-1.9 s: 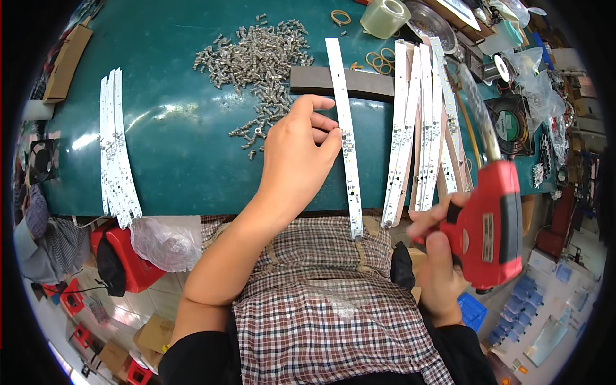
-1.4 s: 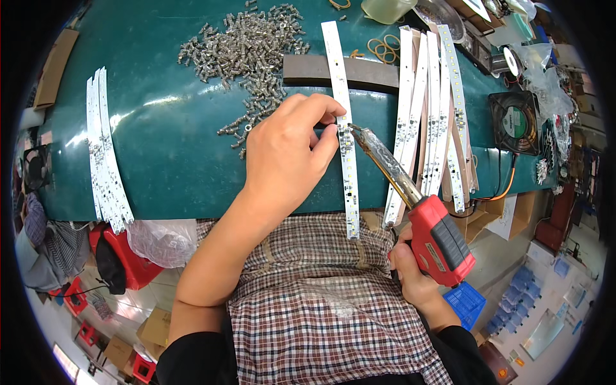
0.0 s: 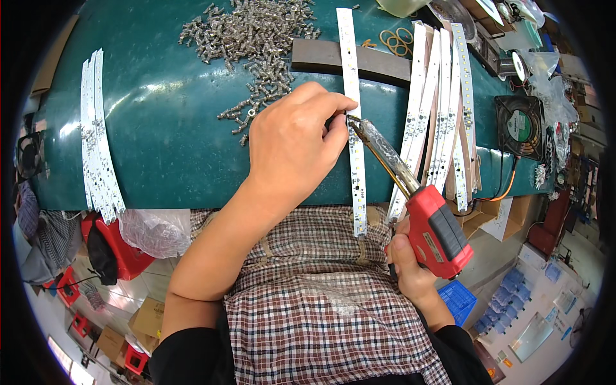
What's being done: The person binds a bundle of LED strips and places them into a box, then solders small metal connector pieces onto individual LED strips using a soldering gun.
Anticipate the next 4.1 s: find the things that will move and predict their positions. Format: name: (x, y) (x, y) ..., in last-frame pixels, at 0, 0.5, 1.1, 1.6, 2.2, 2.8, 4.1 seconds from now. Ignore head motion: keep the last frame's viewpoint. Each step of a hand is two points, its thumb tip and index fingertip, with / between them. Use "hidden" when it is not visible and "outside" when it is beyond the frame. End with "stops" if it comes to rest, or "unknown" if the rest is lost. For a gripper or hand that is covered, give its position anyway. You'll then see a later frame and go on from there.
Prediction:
red soldering gun: (431, 221) (495, 227) (434, 115) (449, 114) (488, 126) (526, 189) (512, 187)
white LED strip: (354, 125) (354, 125) (367, 112) (120, 117) hidden hidden hidden
white LED strip: hidden hidden hidden hidden (467, 95) (474, 136) (432, 143)
left hand: (337, 117)/(348, 104) (338, 118)/(349, 105) (364, 148)/(373, 96) (123, 124)/(109, 78) (213, 144)/(201, 139) (237, 136)/(228, 132) (209, 85)/(199, 77)
right hand: (392, 236)/(397, 232) (445, 229)/(450, 211) (420, 141)/(453, 122) (424, 135)/(461, 120) (444, 146)/(475, 133) (457, 192)/(498, 171) (432, 202)/(472, 170)

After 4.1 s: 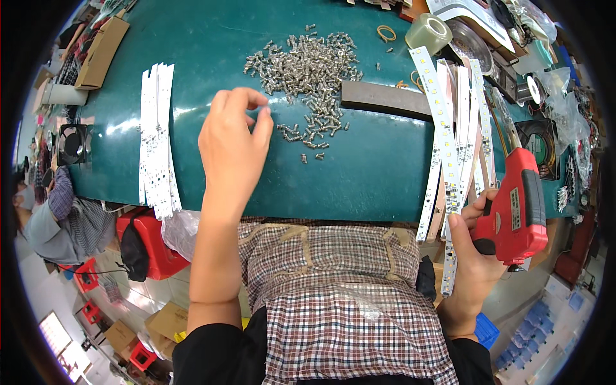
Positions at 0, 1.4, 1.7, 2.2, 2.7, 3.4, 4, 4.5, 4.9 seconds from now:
red soldering gun: (518, 202) (495, 192) (499, 198) (504, 196) (500, 195) (496, 196) (479, 218) (480, 200) (495, 206)
white LED strip: (449, 168) (431, 167) (435, 164) (433, 163) (430, 161) (433, 160) (425, 162) (423, 159) (399, 142)
small metal connector: hidden (406, 177) (419, 172) (420, 168) (421, 169) (423, 171) (418, 170) hidden hidden
left hand: (271, 113)/(262, 105) (401, 174)/(407, 163) (408, 165)/(410, 156) (409, 164)/(413, 153) (411, 160)/(415, 159) (416, 164)/(418, 162) (410, 165)/(406, 165) (413, 164)/(412, 160) (392, 140)/(386, 139)
right hand: (450, 219)/(484, 190) (432, 211)/(460, 186) (429, 217)/(463, 187) (434, 212)/(464, 183) (427, 212)/(462, 180) (421, 213)/(456, 181) (418, 209)/(455, 190) (415, 205)/(439, 191) (439, 212)/(460, 191)

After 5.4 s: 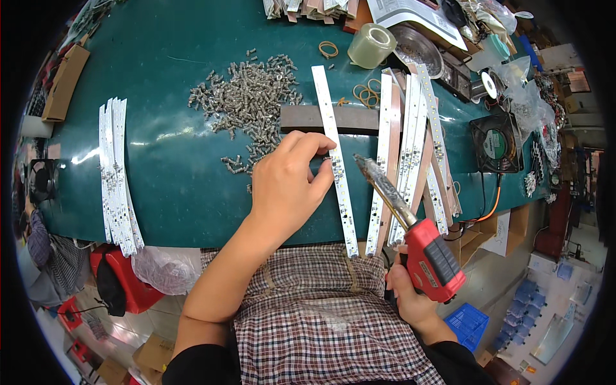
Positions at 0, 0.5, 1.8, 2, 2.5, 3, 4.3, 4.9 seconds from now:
red soldering gun: (427, 252) (413, 243) (470, 226) (417, 174) (420, 154) (479, 183) (478, 200) (472, 205)
white LED strip: (337, 164) (338, 163) (337, 162) (338, 160) (284, 135) (125, 169) hidden hidden
white LED strip: (382, 166) (382, 166) (382, 166) (382, 166) (393, 176) (435, 172) (426, 191) (425, 192)
left hand: (325, 162)/(327, 147) (323, 161)/(332, 146) (325, 163)/(333, 146) (333, 175)/(337, 145) (282, 155)/(276, 109) (122, 169)/(117, 141) (353, 156)/(357, 145) (353, 144)/(347, 140)
right hand: (391, 269)/(396, 251) (381, 259)/(384, 251) (422, 233)/(431, 222) (391, 194)/(426, 169) (393, 177)/(425, 153) (420, 195)/(453, 176) (406, 216)/(439, 191) (402, 223)/(436, 194)

